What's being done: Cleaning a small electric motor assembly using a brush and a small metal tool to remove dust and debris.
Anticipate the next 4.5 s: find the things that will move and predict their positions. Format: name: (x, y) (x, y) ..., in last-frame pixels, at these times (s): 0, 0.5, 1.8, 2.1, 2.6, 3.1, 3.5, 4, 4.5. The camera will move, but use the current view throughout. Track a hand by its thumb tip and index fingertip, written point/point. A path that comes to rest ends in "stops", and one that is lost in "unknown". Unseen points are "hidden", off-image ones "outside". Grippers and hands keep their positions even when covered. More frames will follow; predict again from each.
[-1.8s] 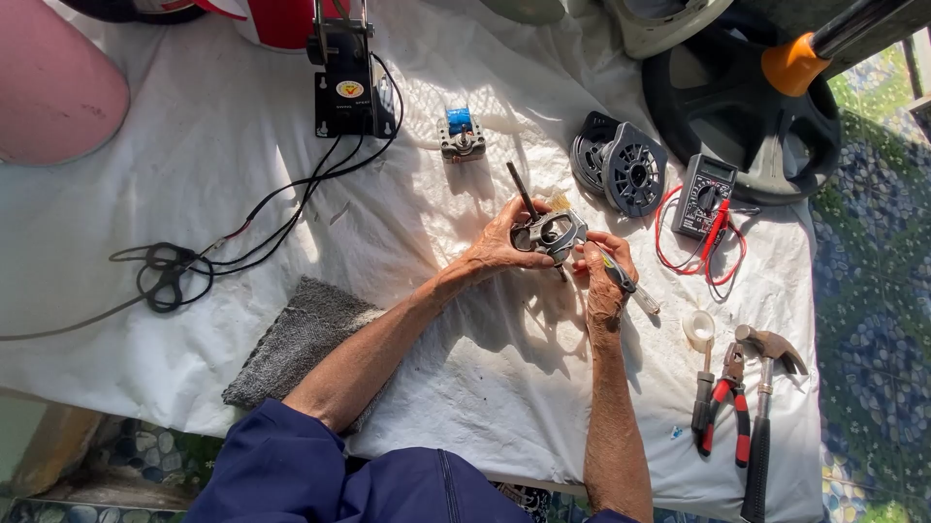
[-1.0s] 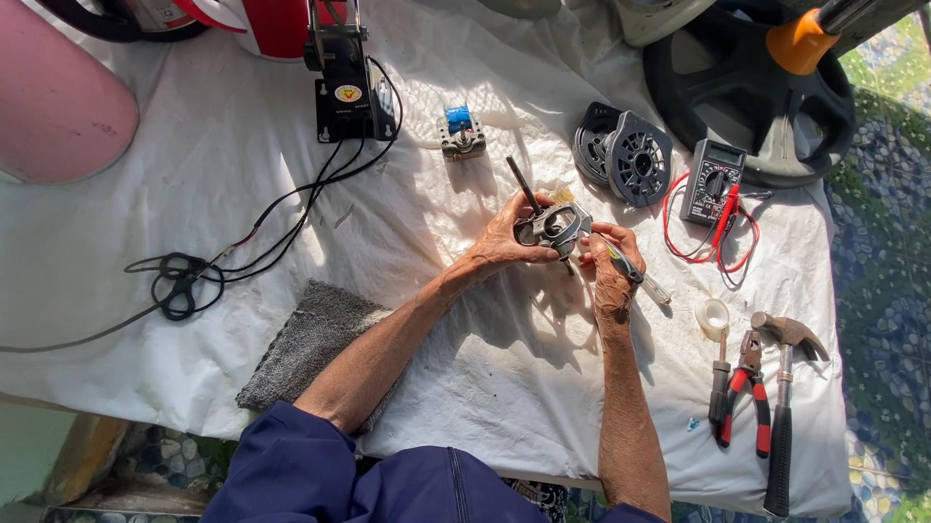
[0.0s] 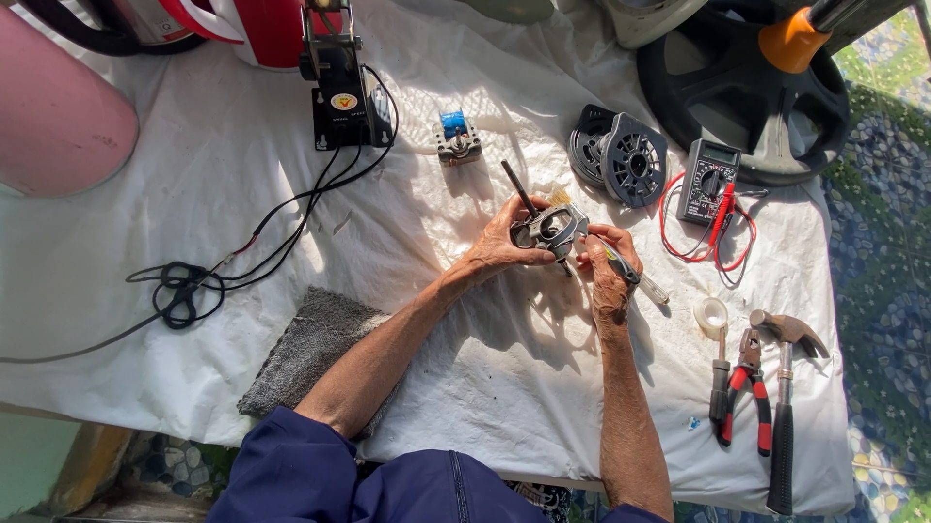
black-handled paintbrush: (602, 250) (601, 251) (598, 249) (598, 247) (596, 246) (596, 247) (599, 250) (583, 249) (577, 248)
right hand: (591, 235)/(594, 229) (588, 235)/(592, 229) (585, 234)/(591, 227) (585, 234)/(591, 226) (583, 234)/(589, 228) (579, 237)/(589, 228) (583, 235)/(582, 230) (549, 262)/(574, 228) (550, 257)/(569, 229)

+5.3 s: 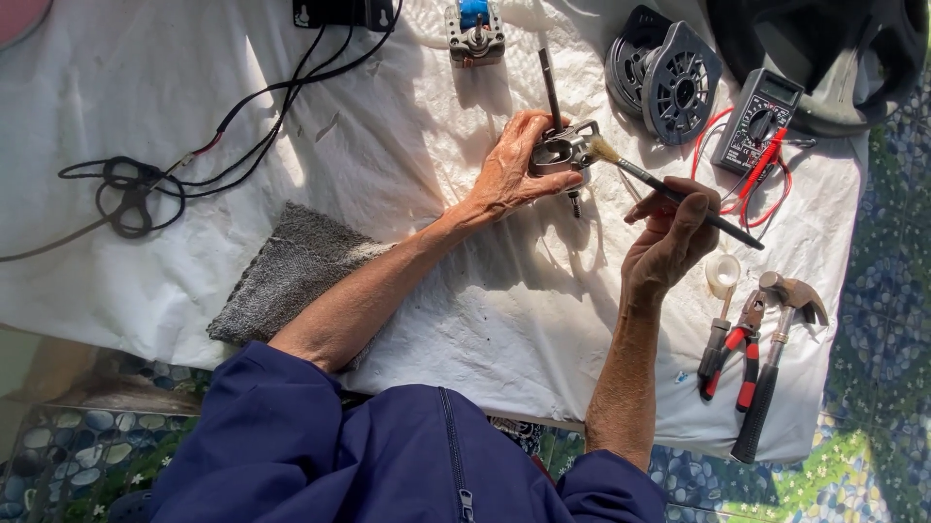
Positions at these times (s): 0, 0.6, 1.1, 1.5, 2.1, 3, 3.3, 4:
metal motor frame with shaft: (563, 151) (565, 155) (567, 157) (568, 157) (575, 165) (575, 177) (587, 173) (575, 177)
black-handled paintbrush: (672, 192) (676, 187) (628, 194) (621, 192) (612, 203) (598, 210) (611, 200) (627, 190)
left hand: (583, 184)/(568, 124) (579, 187)/(567, 130) (579, 188)/(568, 131) (579, 186)/(568, 130) (576, 200)/(582, 124) (574, 204)/(592, 135) (576, 197)/(587, 139) (578, 215)/(582, 143)
right hand: (709, 201)/(677, 183) (697, 193)/(683, 181) (612, 185)/(614, 175) (605, 186)/(604, 176) (596, 190)/(599, 180) (549, 214)/(592, 180) (561, 202)/(603, 185) (593, 203)/(613, 176)

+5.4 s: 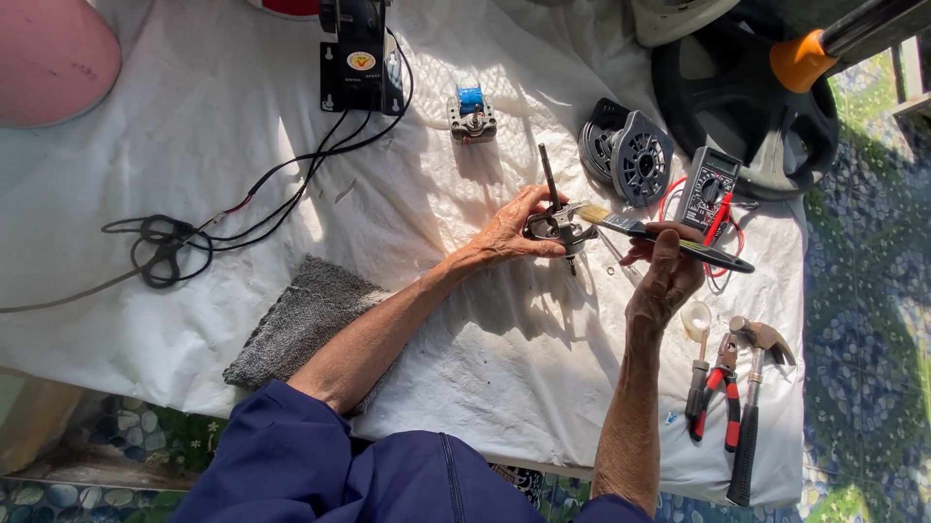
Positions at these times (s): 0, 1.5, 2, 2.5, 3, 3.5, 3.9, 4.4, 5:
metal motor frame with shaft: (560, 227) (559, 229) (560, 232) (561, 232) (557, 234) (559, 233) (561, 232) (536, 195) (541, 203)
black-handled paintbrush: (662, 237) (618, 244) (618, 245) (617, 244) (615, 244) (616, 245) (617, 244) (643, 238) (628, 241)
left hand: (564, 259)/(565, 201) (561, 261)/(561, 204) (560, 266)/(562, 204) (562, 267)/(562, 204) (562, 271)/(560, 204) (561, 271)/(560, 203) (564, 271)/(564, 203) (548, 220)/(528, 171) (556, 233)/(538, 176)
right hand: (676, 232)/(655, 226) (633, 241)/(624, 233) (629, 239)/(621, 232) (627, 238)/(619, 232) (627, 236)/(619, 230) (626, 235)/(619, 229) (629, 235)/(622, 228) (676, 244)/(654, 235) (662, 243)/(635, 236)

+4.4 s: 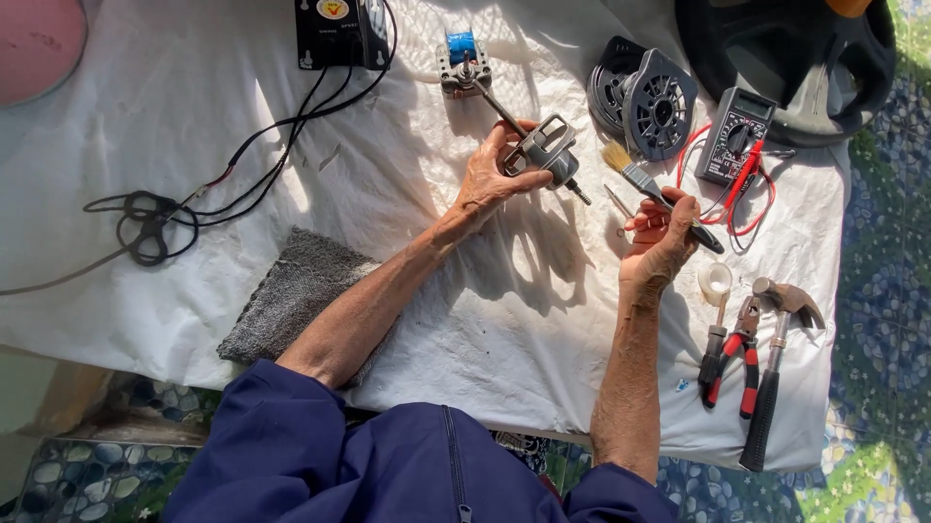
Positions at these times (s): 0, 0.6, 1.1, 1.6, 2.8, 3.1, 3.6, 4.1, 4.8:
metal motor frame with shaft: (541, 151) (547, 160) (550, 173) stops
black-handled paintbrush: (660, 198) (644, 201) (638, 206) (680, 179) (683, 172) (630, 208) (615, 209) stops
left hand: (554, 180)/(534, 124) (563, 194)/(544, 130) (564, 209)/(553, 142) (555, 209)/(557, 147) (560, 216)/(554, 148) stops
right hand: (698, 204)/(673, 194) (682, 204)/(651, 196) (656, 204)/(637, 195) (680, 173)/(669, 164) (698, 157)/(679, 152) (637, 205)/(632, 194) (623, 203)/(622, 195) stops

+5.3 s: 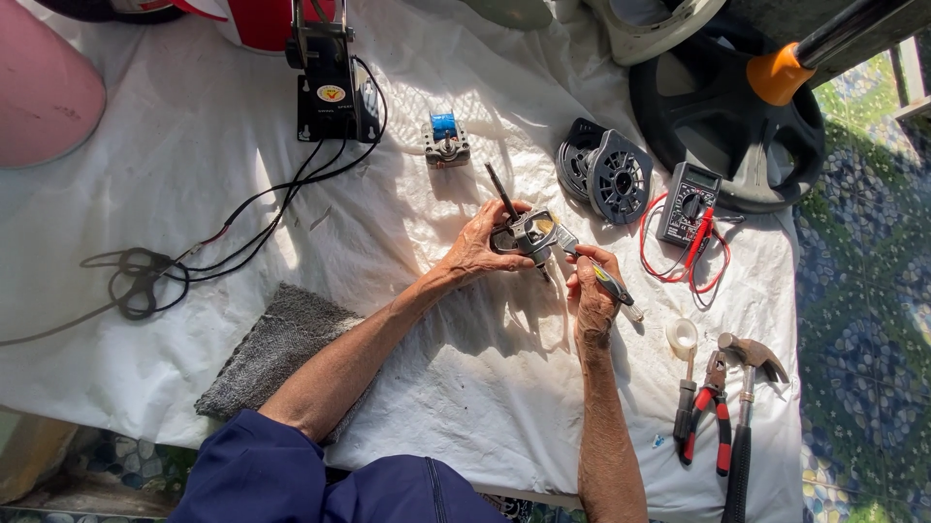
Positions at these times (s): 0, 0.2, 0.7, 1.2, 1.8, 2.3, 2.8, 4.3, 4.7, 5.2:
metal motor frame with shaft: (527, 235) (527, 233) (526, 232) (526, 232) (526, 231) (524, 233) (515, 215) (519, 225) stops
black-handled paintbrush: (585, 260) (584, 260) (583, 257) (584, 258) (584, 256) (583, 255) (617, 258) (606, 261) (588, 258) (586, 258)
left hand: (537, 271)/(530, 207) (538, 271)/(531, 206) (538, 268)/(530, 204) (536, 268)/(530, 204) (539, 267)/(531, 203) (538, 265)/(528, 206) (532, 246)/(514, 189) (536, 258)/(521, 197) stops
right hand: (584, 255)/(584, 247) (583, 254)/(584, 245) (584, 252)/(584, 243) (583, 254)/(583, 245) (584, 251)/(585, 243) (582, 250)/(584, 243) (645, 255)/(619, 252) (621, 258)/(611, 253) (598, 254)/(590, 248) (593, 253)/(585, 248)

